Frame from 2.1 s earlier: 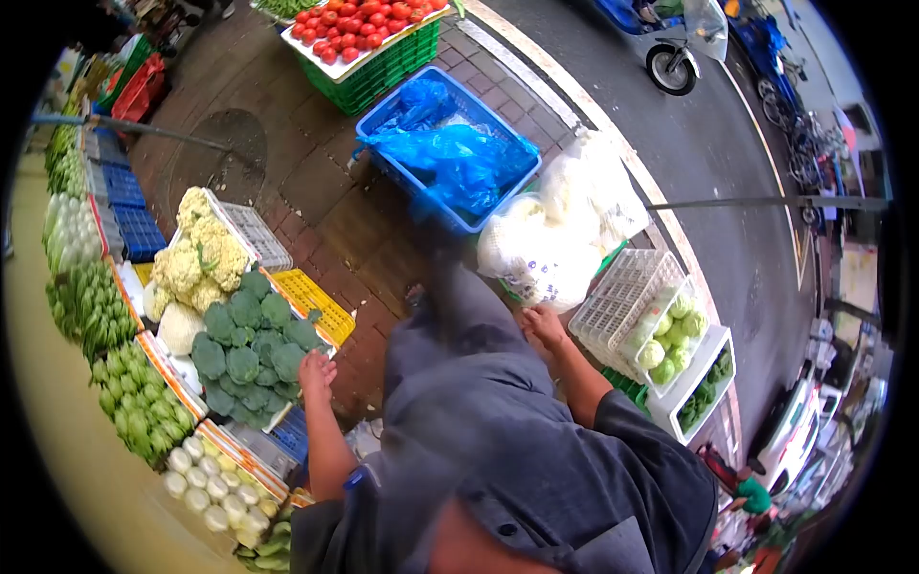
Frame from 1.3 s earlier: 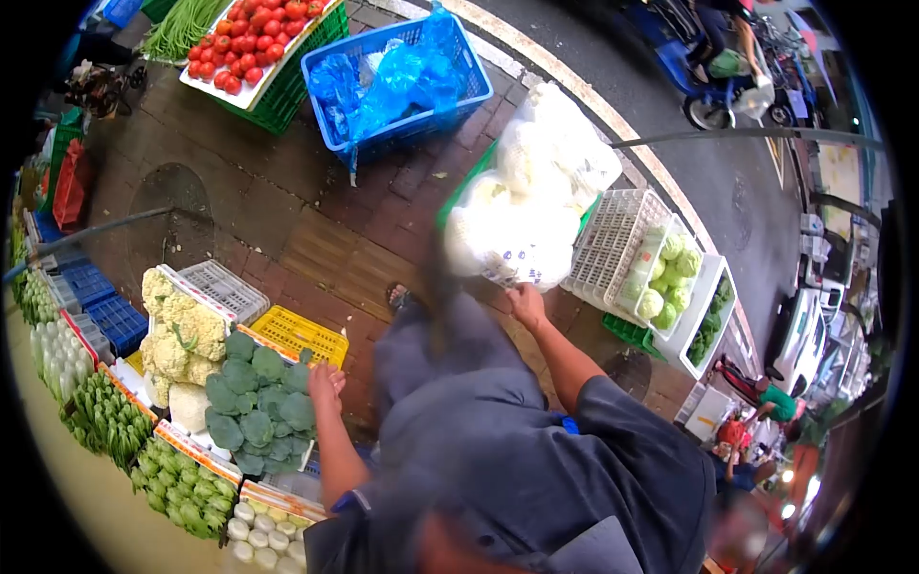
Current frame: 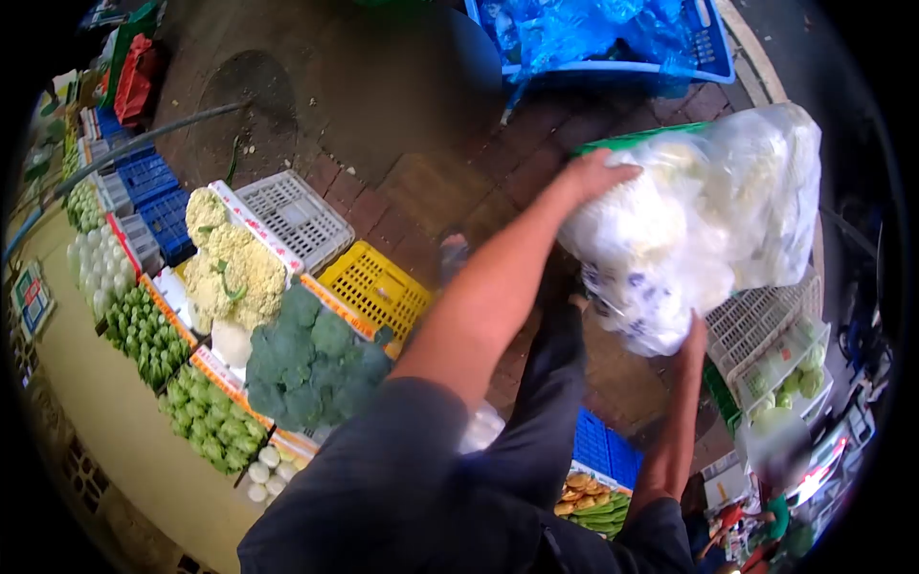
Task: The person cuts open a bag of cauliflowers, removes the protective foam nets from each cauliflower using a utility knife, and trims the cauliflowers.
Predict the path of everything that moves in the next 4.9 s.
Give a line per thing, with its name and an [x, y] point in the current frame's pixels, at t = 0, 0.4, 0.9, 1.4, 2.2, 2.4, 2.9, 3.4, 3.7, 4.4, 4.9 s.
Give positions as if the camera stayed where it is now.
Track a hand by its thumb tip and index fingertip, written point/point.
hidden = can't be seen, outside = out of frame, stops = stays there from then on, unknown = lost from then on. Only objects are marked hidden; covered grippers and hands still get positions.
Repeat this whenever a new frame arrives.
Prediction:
clear plastic bag of cauliflowers: [692, 230] [551, 187] [348, 166] [354, 148] [333, 146] [300, 145] [283, 139] [283, 139] [283, 139] [283, 139] [269, 137]
green plastic crate: [632, 142] [596, 283] [449, 277] [355, 273] [328, 271] [275, 249] [242, 233] stops
blue utility knife: hidden hidden hidden hidden hidden hidden hidden [103, 474] [119, 264] [194, 151] [246, 137]
left hand: [634, 174]/[608, 156] [465, 105]/[459, 91] [240, 227]/[229, 227] [294, 237]/[290, 250] [255, 192]/[248, 217] [231, 176]/[232, 195] [266, 242]/[275, 243] [270, 289]/[282, 287] [138, 304]/[150, 293] [186, 181]/[220, 193] [226, 161]/[230, 157]
right hand: [692, 308]/[680, 306] [530, 295]/[531, 293] [308, 268]/[326, 253] [571, 187]/[555, 202] [485, 175]/[472, 180] [417, 185]/[407, 188] [400, 260]/[415, 261] [96, 477]/[109, 475] [96, 245]/[110, 253] [189, 148]/[208, 153] [245, 147]/[257, 137]

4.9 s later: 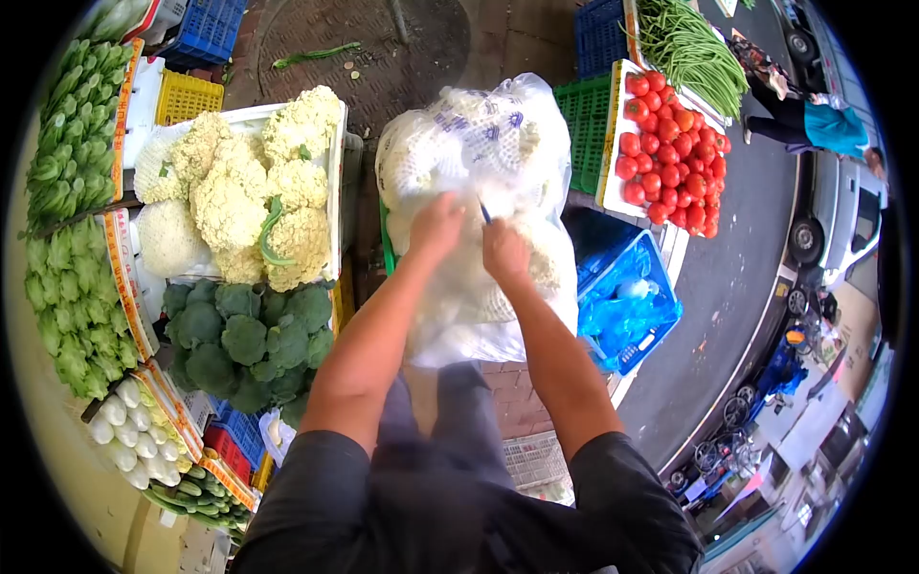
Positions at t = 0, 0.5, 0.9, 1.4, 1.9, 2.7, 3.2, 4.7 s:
clear plastic bag of cauliflowers: [477, 215] [478, 222] [478, 223] [480, 228] [480, 231] [489, 230] [482, 218] [470, 227]
blue utility knife: [487, 217] [497, 289] [507, 241] [480, 245] [476, 275] [479, 349] [492, 259] [441, 166]
left hand: [461, 210]/[454, 197] [462, 205]/[466, 182] [467, 238]/[468, 236] [443, 258]/[440, 259] [401, 274]/[397, 275] [395, 254]/[387, 247] [458, 197]/[443, 168] [340, 189]/[340, 190]
right hand: [484, 230]/[492, 229] [501, 309]/[502, 304] [509, 263]/[511, 259] [484, 262]/[492, 265] [481, 294]/[488, 295] [483, 368]/[487, 366] [490, 255]/[485, 259] [442, 142]/[427, 150]

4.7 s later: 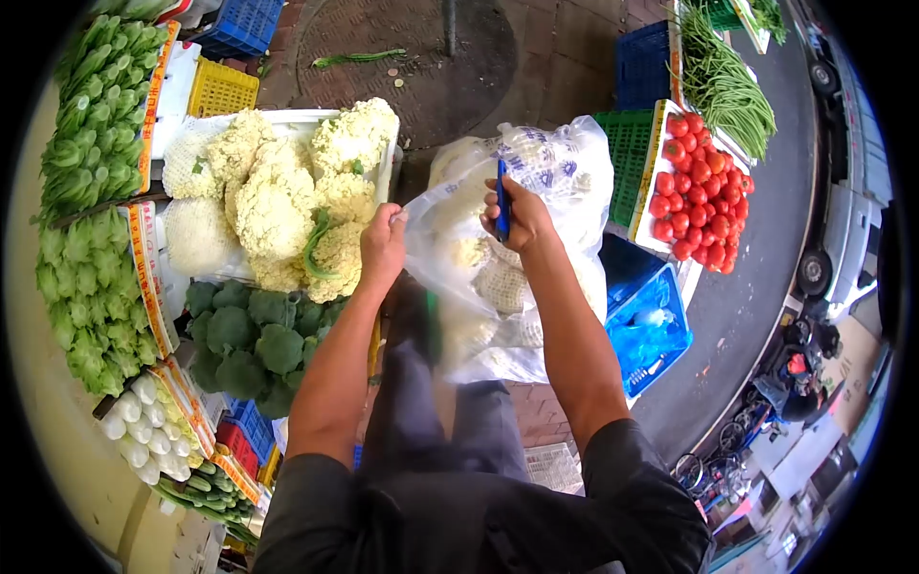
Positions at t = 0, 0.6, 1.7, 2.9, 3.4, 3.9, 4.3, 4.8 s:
blue utility knife: [503, 201] [493, 199] [506, 220] [546, 305] [587, 331] [559, 353] [543, 356] [527, 357]
cauliflower head: [459, 175] [459, 175] [465, 191] [482, 229] [510, 298] [538, 332] [527, 327] [524, 322]
white foam net: [459, 175] [459, 175] [466, 190] [483, 241] [512, 302] [536, 349] [525, 360] [517, 362]
left hand: [402, 214]/[399, 214] [376, 185]/[374, 192] [456, 223]/[457, 198] [458, 280]/[462, 264] [515, 329]/[510, 320] [527, 363]/[526, 351] [502, 360]/[509, 349] [491, 340]/[495, 334]
right hand: [506, 178]/[490, 184] [496, 178]/[481, 191] [488, 231]/[494, 231] [524, 299]/[526, 289] [571, 335]/[585, 320] [547, 361]/[552, 355] [529, 376]/[534, 359] [526, 372]/[534, 372]

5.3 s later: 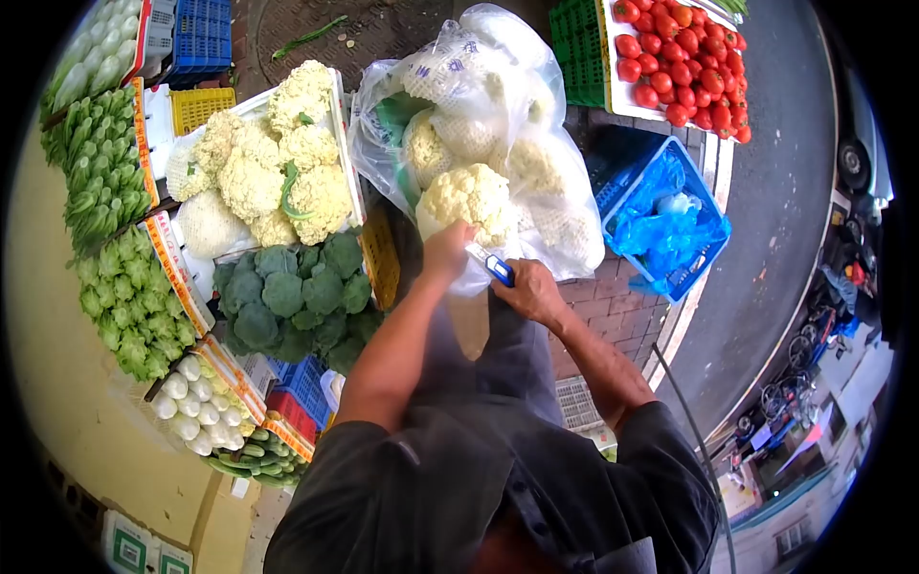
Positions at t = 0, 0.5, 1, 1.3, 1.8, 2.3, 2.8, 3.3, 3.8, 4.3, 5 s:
blue utility knife: [495, 267] [512, 271] [476, 284] [487, 279] [499, 287] [499, 288] [495, 284] [501, 272] [497, 250] [521, 243] [626, 328]
cauliflower head: [465, 207] [476, 210] [461, 188] [454, 192] [464, 195] [472, 199] [468, 196] [454, 188] [441, 182] [472, 208] [484, 185]
white foam net: [471, 258] [474, 255] [465, 248] [458, 252] [464, 254] [465, 253] [463, 250] [464, 246] [450, 246] [458, 286] [550, 302]
left hand: [473, 231]/[466, 237] [466, 282]/[477, 246] [469, 210]/[435, 166] [454, 202]/[436, 168] [463, 199]/[444, 181] [454, 189]/[446, 175] [472, 213]/[441, 169] [456, 207]/[427, 183] [431, 195]/[421, 184] [446, 228]/[440, 204] [459, 206]/[463, 188]
right hand: [496, 284]/[506, 277] [504, 288]/[515, 282] [473, 301]/[478, 291] [484, 296]/[490, 288] [494, 304]/[503, 295] [496, 304]/[500, 294] [493, 301]/[495, 289] [495, 288]/[501, 280] [488, 264]/[497, 260] [517, 256]/[530, 243] [613, 324]/[608, 327]

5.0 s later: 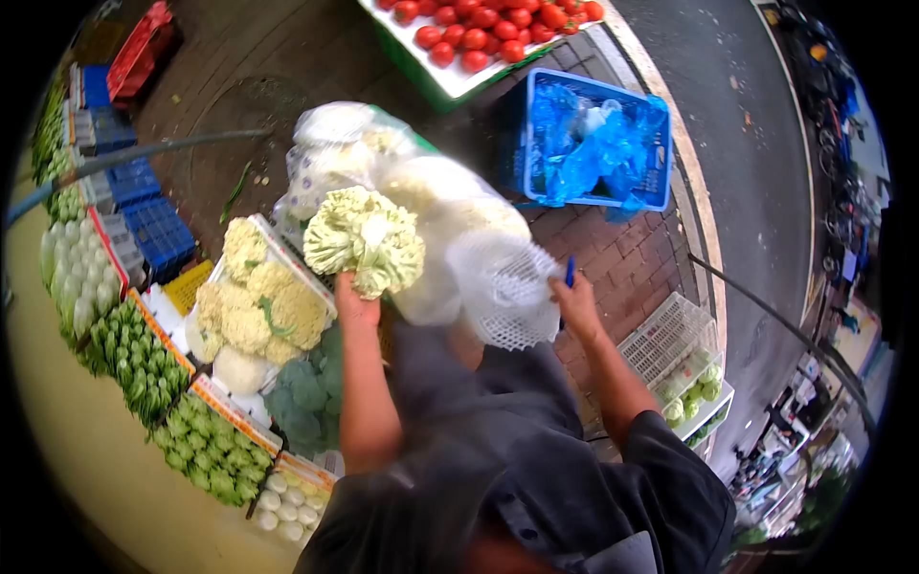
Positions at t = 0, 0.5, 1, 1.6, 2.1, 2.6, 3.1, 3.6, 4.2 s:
blue utility knife: [570, 273] [652, 221] [586, 227] [533, 230] [486, 203] [558, 265] [610, 278] [646, 317] [649, 302]
cauliflower head: [363, 241] [445, 234] [448, 229] [452, 222] [449, 223] [527, 284] [573, 299] [588, 320] [596, 310]
white foam net: [505, 290] [577, 150] stops
left hand: [350, 269]/[354, 252] [428, 248]/[428, 237] [439, 231]/[426, 228] [441, 221]/[427, 217] [427, 212]/[422, 210] [490, 250]/[504, 253] [540, 261]/[555, 256] [571, 308]/[560, 258] [587, 287]/[591, 260]
right hand: [551, 279]/[552, 283] [645, 198]/[646, 210] [589, 226]/[581, 228] [527, 238]/[526, 239] [481, 235]/[482, 209] [548, 301]/[569, 274] [593, 320]/[613, 295] [619, 334]/[630, 323] [648, 308]/[643, 313]

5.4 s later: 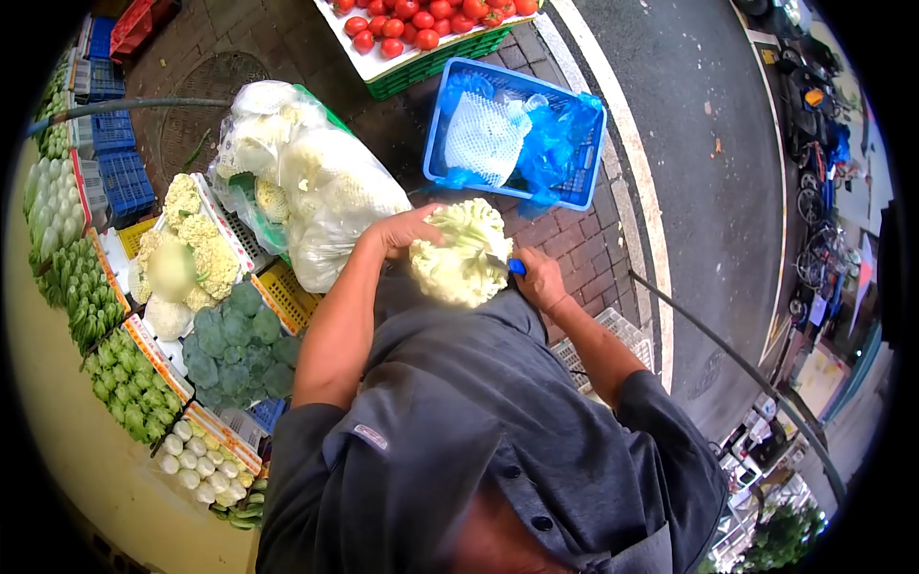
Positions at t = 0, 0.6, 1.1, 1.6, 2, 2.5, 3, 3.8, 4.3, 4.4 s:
blue utility knife: [511, 265] [517, 255] [537, 230] [457, 180] [238, 225] [202, 283] [203, 272] [253, 148] stops
cauliflower head: [459, 253] [465, 241] [463, 233] [384, 238] [246, 275] [184, 315] [194, 294] stops
left hand: [443, 242]/[455, 213] [445, 234]/[456, 206] [449, 226]/[464, 200] [359, 253]/[358, 215] [238, 302]/[239, 284] [158, 337]/[170, 319] [191, 314]/[210, 314] [240, 195]/[242, 196] [227, 170]/[231, 175] [216, 167]/[224, 169]
right hand: [516, 267]/[515, 261] [522, 262]/[528, 258] [534, 238]/[535, 228] [441, 188]/[441, 186] [234, 245]/[238, 230] [189, 276]/[201, 286] [199, 285]/[210, 286] [250, 159]/[250, 138] stops

